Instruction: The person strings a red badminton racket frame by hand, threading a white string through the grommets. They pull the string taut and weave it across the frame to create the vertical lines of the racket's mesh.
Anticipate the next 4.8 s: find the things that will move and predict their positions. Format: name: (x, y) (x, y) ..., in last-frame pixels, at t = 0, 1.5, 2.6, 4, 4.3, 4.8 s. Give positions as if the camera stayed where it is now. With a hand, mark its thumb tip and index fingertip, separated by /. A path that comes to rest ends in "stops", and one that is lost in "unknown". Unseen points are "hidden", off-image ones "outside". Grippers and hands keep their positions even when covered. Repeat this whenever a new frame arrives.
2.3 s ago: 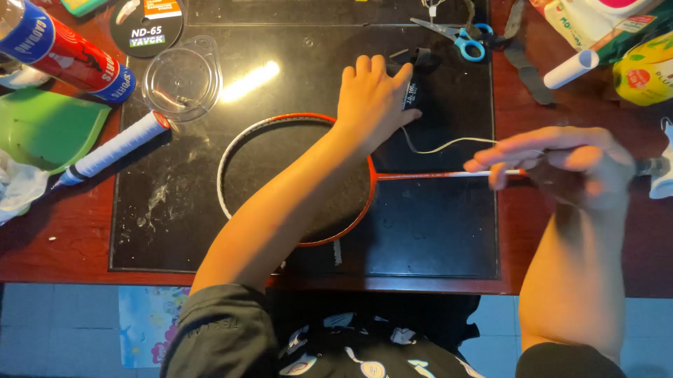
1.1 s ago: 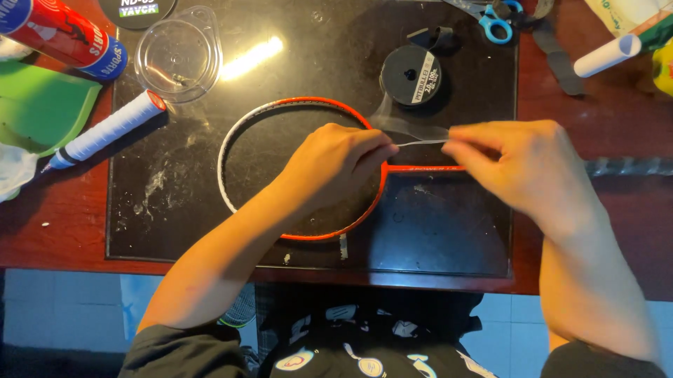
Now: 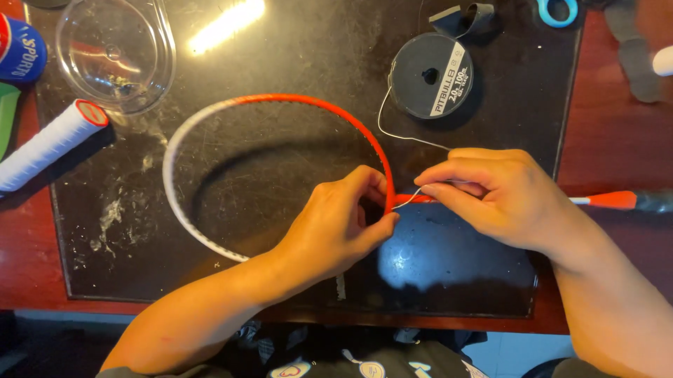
red and white badminton racket: (393, 200) (395, 180) (407, 198) (402, 319) (392, 315) (394, 303)
white racket string: (421, 141) (410, 135) (437, 138) (416, 247) (406, 244) (402, 243)
left hand: (398, 221)/(388, 194) (392, 214)/(388, 190) (391, 199)/(395, 195) (227, 203)/(237, 191) (225, 201)/(240, 183) (229, 218)/(238, 170)
right hand: (430, 194)/(424, 180) (421, 191)/(425, 177) (414, 213)/(415, 187) (261, 233)/(250, 209) (258, 213)/(259, 204) (265, 219)/(268, 212)

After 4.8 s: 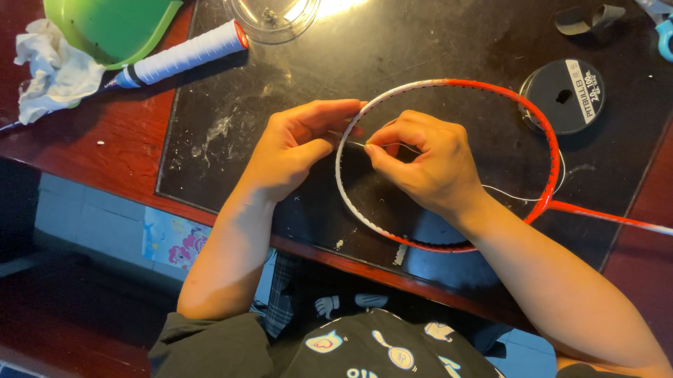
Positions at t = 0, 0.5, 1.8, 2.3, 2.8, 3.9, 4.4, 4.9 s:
red and white badminton racket: (548, 204) (549, 204) (549, 206) (549, 206) (549, 202) (562, 182) stops
white racket string: (505, 193) (505, 194) (507, 197) (507, 196) (500, 183) (441, 166) stops
left hand: (333, 146)/(357, 103) (321, 153)/(356, 104) (326, 152)/(353, 114) (327, 152)/(354, 114) (333, 138)/(341, 127) (285, 93)/(292, 100) (309, 150)/(305, 131) (317, 157)/(326, 140)
right hand: (373, 151)/(377, 146) (371, 158)/(373, 150) (373, 158)/(375, 147) (369, 158)/(371, 145) (359, 148)/(359, 137) (556, 192)/(568, 196) (547, 188)/(567, 194) (548, 191)/(569, 196)

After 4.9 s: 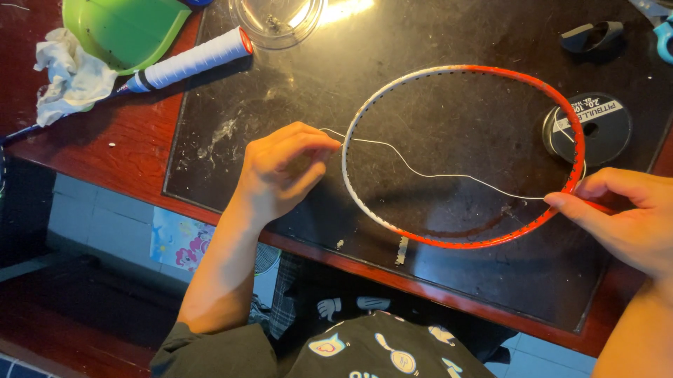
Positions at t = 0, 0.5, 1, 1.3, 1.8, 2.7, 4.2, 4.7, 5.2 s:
red and white badminton racket: (569, 190) (569, 191) (568, 193) (570, 194) (570, 194) (567, 190) (555, 191) (543, 187) (548, 193)
white racket string: (447, 175) (447, 176) (446, 176) (447, 175) (446, 177) (452, 174) (477, 169) (450, 160) (465, 184)
left hand: (324, 160)/(333, 143) (322, 162)/(332, 144) (324, 162)/(332, 145) (322, 164)/(330, 147) (320, 164)/(330, 149) (334, 154)/(340, 143) (354, 144)/(353, 123) (349, 149)/(354, 140) (409, 171)/(430, 158)
right hand: (557, 199)/(578, 205) (557, 198)/(578, 204) (554, 201)/(576, 205) (558, 202)/(576, 208) (558, 202)/(581, 207) (556, 195)/(577, 194) (388, 178)/(392, 179) (467, 211)/(474, 208) (528, 213)/(543, 214)

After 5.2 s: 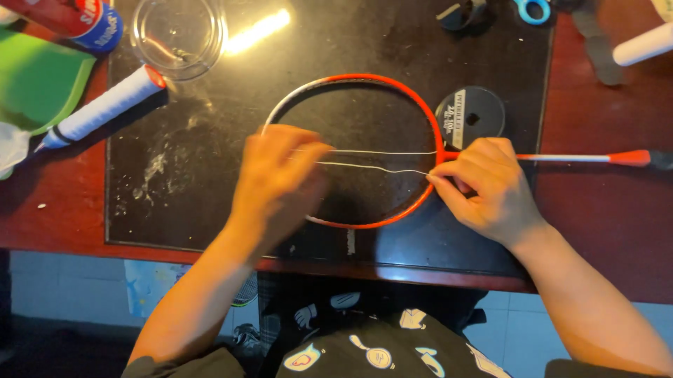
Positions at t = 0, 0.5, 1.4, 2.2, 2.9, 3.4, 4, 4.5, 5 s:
red and white badminton racket: (442, 156) (445, 154) (443, 152) (442, 152) (440, 153) (441, 158) (492, 126) (580, 105) (464, 178)
black string spool: (471, 119) (471, 119) (471, 119) (471, 119) (471, 119) (471, 119) (471, 119) (475, 138) (259, 184)
white racket string: (373, 167) (328, 160) (328, 154) (330, 153) (332, 144) (327, 150) (423, 95) (473, 22) (448, 108)
left hand: (314, 168)/(325, 151) (421, 171)/(427, 161) (423, 162)/(415, 162) (421, 166)/(421, 161) (417, 172)/(428, 156) (426, 169)/(421, 166) (337, 157)/(330, 153) (464, 175)/(477, 139) (256, 143)/(245, 154)
right hand: (432, 179)/(442, 176) (463, 172)/(472, 156) (465, 161)/(471, 150) (464, 161)/(471, 151) (456, 166)/(465, 159) (443, 176)/(449, 163) (494, 135)/(507, 131) (573, 122)/(583, 114) (474, 182)/(470, 183)

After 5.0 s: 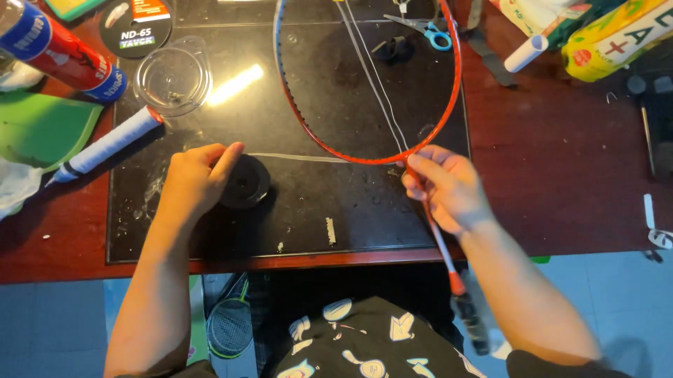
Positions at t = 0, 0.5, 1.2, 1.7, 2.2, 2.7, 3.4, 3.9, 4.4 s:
red and white badminton racket: (406, 158) (382, 169) (380, 169) (375, 172) (368, 173) (364, 168) (371, 168) (377, 167) (377, 165)
black string spool: (244, 182) (246, 176) (321, 206) stops
white racket string: (384, 105) (361, 110) (358, 116) (358, 132) (350, 139) (353, 157) (357, 153) (361, 145) (360, 147)
left hand: (239, 145)/(232, 158) (260, 148)/(241, 155) (282, 70)/(292, 62) (271, 68)/(285, 81) (265, 73)/(279, 89) (259, 72)/(273, 88) (260, 72)/(275, 86) (265, 72)/(281, 87) (265, 73)/(282, 87)
right hand: (414, 159)/(412, 161) (393, 171)/(391, 175) (392, 179)/(390, 180) (418, 215)/(421, 213) (451, 223)/(452, 223) (503, 240)/(497, 236) (461, 198)/(459, 199) (448, 168)/(444, 159) (402, 177)/(396, 172)

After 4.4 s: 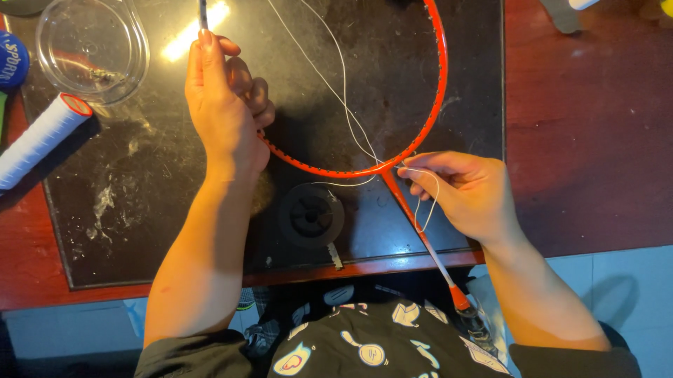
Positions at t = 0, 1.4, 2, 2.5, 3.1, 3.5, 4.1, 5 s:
red and white badminton racket: (384, 168) (384, 172) (385, 173) (389, 178) (391, 194) (394, 190) (389, 192) (386, 194)
left hand: (202, 39)/(234, 57) (206, 41)/(238, 60) (208, 42)/(239, 60) (215, 43)/(243, 61) (232, 49)/(257, 70) (230, 47)/(257, 71) (229, 46)/(255, 70) (233, 55)/(256, 71)
right hand: (415, 175)/(408, 165) (415, 181)/(407, 174) (410, 178)/(417, 164) (409, 176)/(433, 146) (425, 154)/(449, 118) (439, 124)/(486, 68) (513, 147)/(507, 97) (379, 154)/(383, 153)

